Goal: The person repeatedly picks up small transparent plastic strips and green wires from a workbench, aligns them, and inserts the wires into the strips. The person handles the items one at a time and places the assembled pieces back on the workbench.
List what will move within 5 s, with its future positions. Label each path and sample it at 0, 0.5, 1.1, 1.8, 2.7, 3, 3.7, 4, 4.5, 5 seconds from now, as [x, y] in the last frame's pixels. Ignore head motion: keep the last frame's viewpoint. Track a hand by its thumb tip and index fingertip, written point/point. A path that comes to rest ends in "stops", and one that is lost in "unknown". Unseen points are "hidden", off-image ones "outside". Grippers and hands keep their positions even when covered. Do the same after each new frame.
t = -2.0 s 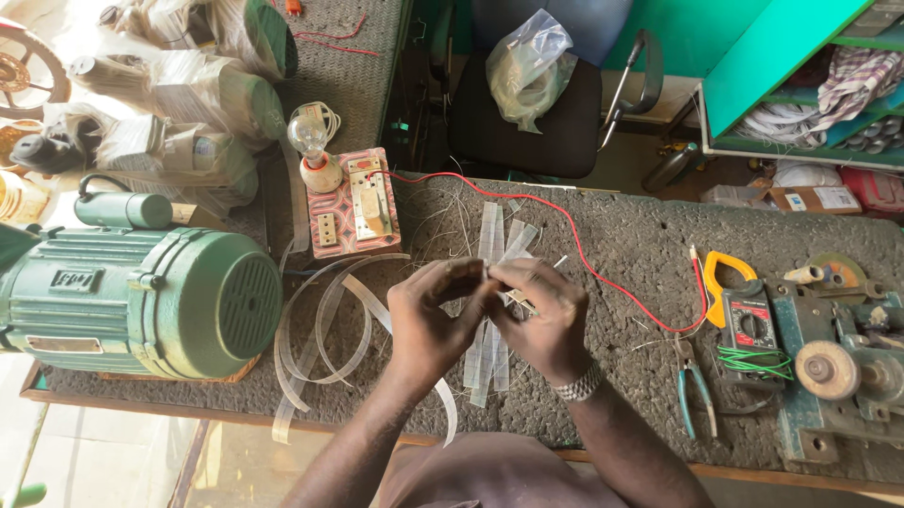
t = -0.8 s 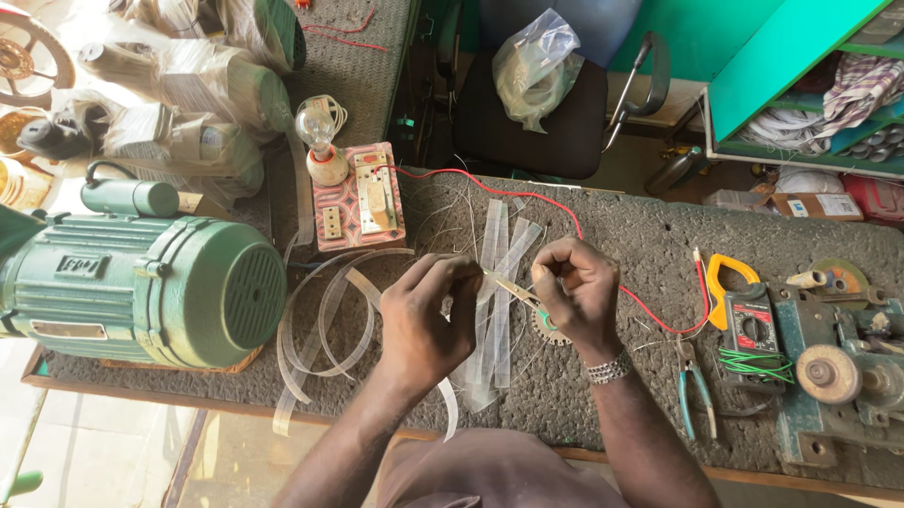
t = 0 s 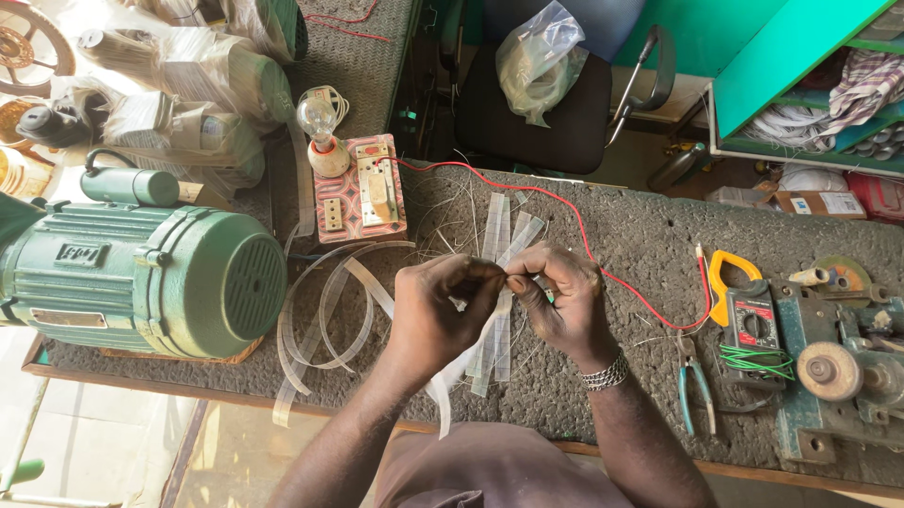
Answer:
green-handled scissors: [540, 286] [540, 286] [540, 286] [513, 277] [511, 272] [522, 279] stops
transparent plastic strip: [449, 370] [474, 304] [528, 281] [451, 328] [463, 304] [463, 304] hidden hidden hidden hidden
transparent plastic strip: [328, 365] [328, 365] [328, 365] [328, 365] [342, 289] [422, 276] [491, 315] [481, 344] [489, 325] [496, 295]
left hand: [498, 281]/[494, 274] [502, 280]/[496, 274] [501, 280]/[493, 250] [463, 289]/[466, 271] [370, 318]/[337, 280] [418, 299]/[400, 272] [489, 280]/[493, 281] [484, 278]/[489, 282] [489, 285]/[488, 285] [498, 278]/[487, 258]
right hand: [506, 279]/[513, 272] [508, 270]/[517, 269] [562, 234]/[561, 235] [514, 280]/[518, 275] [519, 269]/[525, 261] [468, 276]/[466, 271] [509, 284]/[509, 277] [506, 286]/[507, 276] [504, 288]/[505, 281] [500, 268]/[508, 259]

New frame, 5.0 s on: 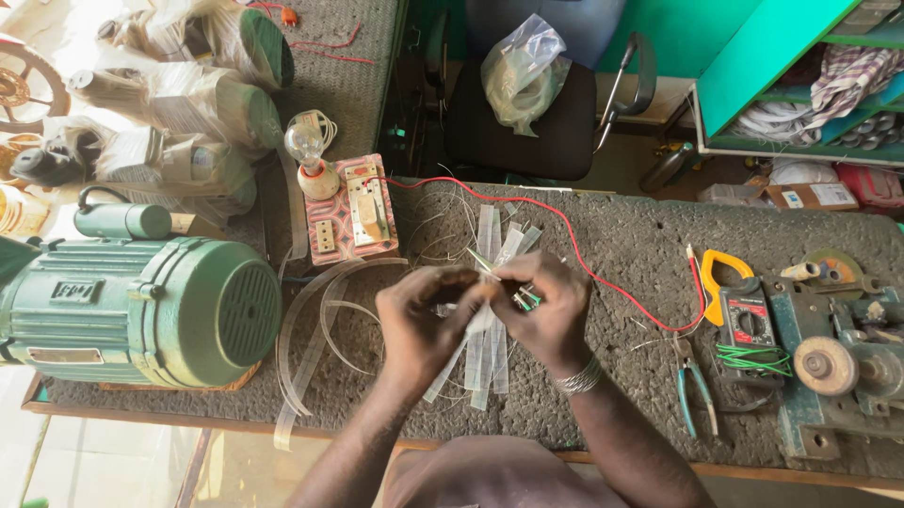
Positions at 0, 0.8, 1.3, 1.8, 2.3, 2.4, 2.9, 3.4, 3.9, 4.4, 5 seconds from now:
transparent plastic strip: [477, 313] [467, 274] [438, 325] [478, 323] [460, 319] [478, 308] [433, 315] [499, 284] [483, 325] [477, 322] [483, 314]
left hand: [488, 292]/[476, 273] [475, 296]/[473, 287] [461, 298]/[462, 293] [478, 295]/[479, 286] [466, 302]/[462, 298] [444, 286]/[444, 286] [407, 232]/[410, 211] [494, 312]/[482, 263] [477, 289]/[480, 297] [475, 294]/[474, 294] [475, 280]/[475, 272]
right hand: [490, 282]/[497, 273] [488, 293]/[495, 288] [501, 291]/[501, 290] [485, 292]/[494, 288] [492, 288]/[497, 291] [521, 275]/[516, 279] [475, 387]/[478, 381] [509, 260]/[510, 249] [497, 296]/[494, 288] [490, 296]/[485, 290] [487, 293]/[494, 282]

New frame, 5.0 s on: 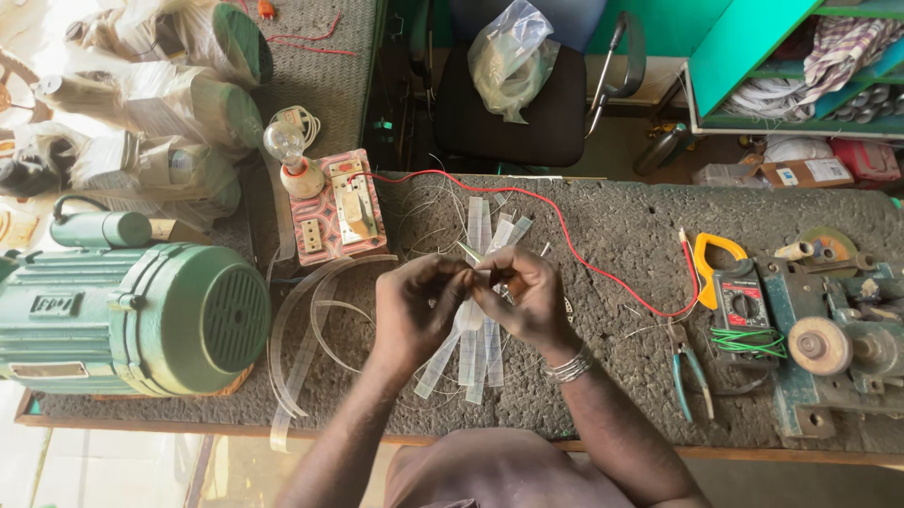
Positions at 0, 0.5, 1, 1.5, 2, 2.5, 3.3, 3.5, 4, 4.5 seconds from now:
transparent plastic strip: [470, 310] [470, 357] [434, 353] [423, 352] [447, 337] [457, 343] [485, 289] [484, 283] [470, 298] [471, 295]
left hand: [464, 275]/[463, 267] [464, 278]/[460, 267] [471, 289]/[469, 281] [447, 284]/[450, 280] [461, 285]/[459, 268] [471, 292]/[465, 288] [473, 289]/[462, 269] [488, 298]/[470, 266] [469, 312]/[472, 284] [471, 307]/[468, 279]
right hand: [477, 287]/[484, 276] [480, 281]/[483, 269] [486, 286]/[489, 281] [506, 283]/[504, 275] [481, 284]/[482, 278] [481, 285]/[486, 280] [552, 186]/[550, 188] [533, 191]/[533, 191] [499, 278]/[508, 275] [494, 274]/[503, 272]

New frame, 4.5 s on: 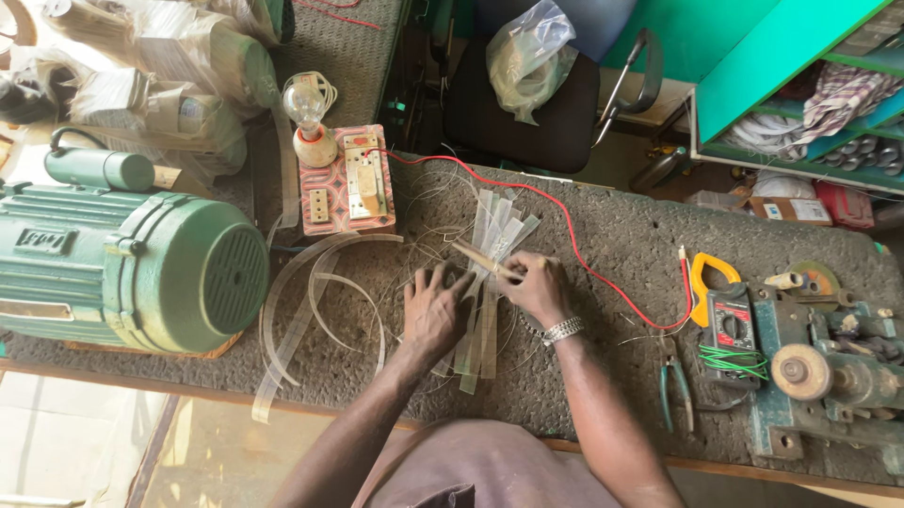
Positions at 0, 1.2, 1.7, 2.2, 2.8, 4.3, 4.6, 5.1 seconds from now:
transparent plastic strip: [374, 306] [483, 257] [487, 315] [480, 324] [477, 324] [495, 337] [465, 308] [474, 314]
left hand: [470, 298]/[471, 270] [466, 245]/[465, 225] [485, 278]/[489, 270] [480, 271]/[482, 276] [479, 281]/[478, 276] [485, 273]/[482, 267] stops
right hand: [497, 269]/[505, 267] [483, 289]/[490, 259] [502, 275]/[501, 270] [500, 280]/[500, 272] [491, 283]/[489, 274] [494, 276]/[497, 268] [520, 264]/[520, 265] [498, 271]/[504, 270]

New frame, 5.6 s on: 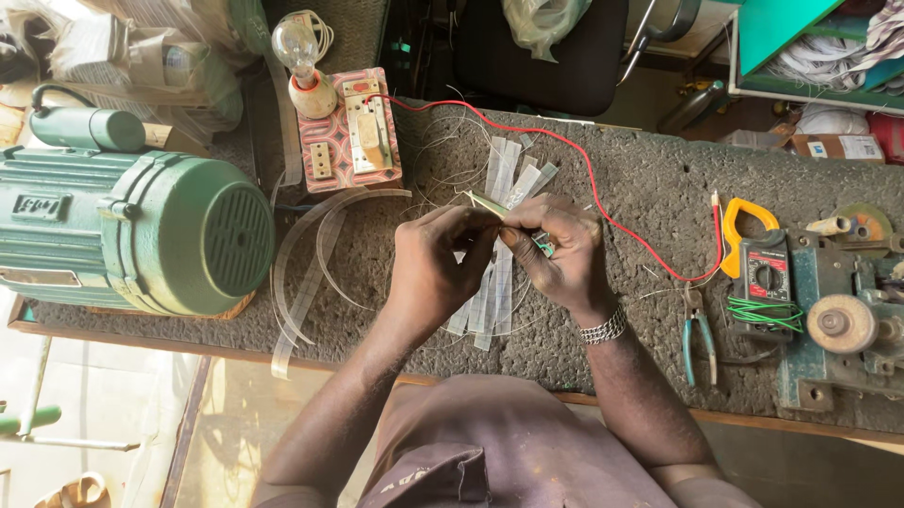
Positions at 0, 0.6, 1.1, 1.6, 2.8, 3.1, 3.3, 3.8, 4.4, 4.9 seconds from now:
transparent plastic strip: [480, 261] [549, 222] [441, 200] [518, 190] [497, 257] [497, 245] [497, 224] [491, 253] [464, 254] [485, 271]
left hand: [493, 232]/[492, 222] [457, 211]/[453, 208] [400, 118]/[391, 95] [515, 219]/[509, 189] [486, 233]/[486, 236] [491, 224]/[490, 221] [499, 227]/[489, 211] [497, 221]/[497, 209] [487, 221]/[492, 212] [496, 228]/[500, 216]
right hand: [501, 232]/[507, 224] [566, 192]/[568, 189] [495, 290]/[490, 283] [535, 181]/[539, 176] [520, 238]/[517, 237] [507, 235]/[511, 226] [498, 228]/[508, 209] [510, 223]/[509, 210] [539, 212]/[540, 215] [509, 228]/[512, 226]

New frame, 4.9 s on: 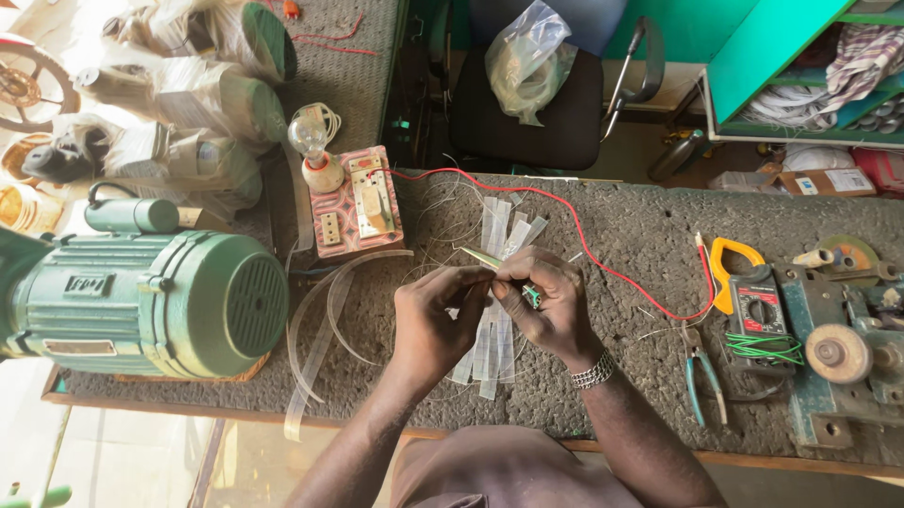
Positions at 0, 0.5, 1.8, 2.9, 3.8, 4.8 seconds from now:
transparent plastic strip: [477, 325] [473, 313] [484, 275] hidden hidden hidden
transparent plastic strip: [332, 286] [332, 286] [332, 286] [330, 282] [495, 273] [458, 342]
left hand: [485, 285]/[487, 274] [488, 295]/[481, 289] [488, 328]/[483, 280] [354, 278]/[331, 274] [479, 278]/[467, 250] [485, 273]/[488, 277]
right hand: [496, 284]/[499, 282] [509, 283]/[513, 285] [514, 269]/[519, 262] [495, 284]/[499, 273] [485, 272]/[481, 269] [500, 281]/[501, 273]

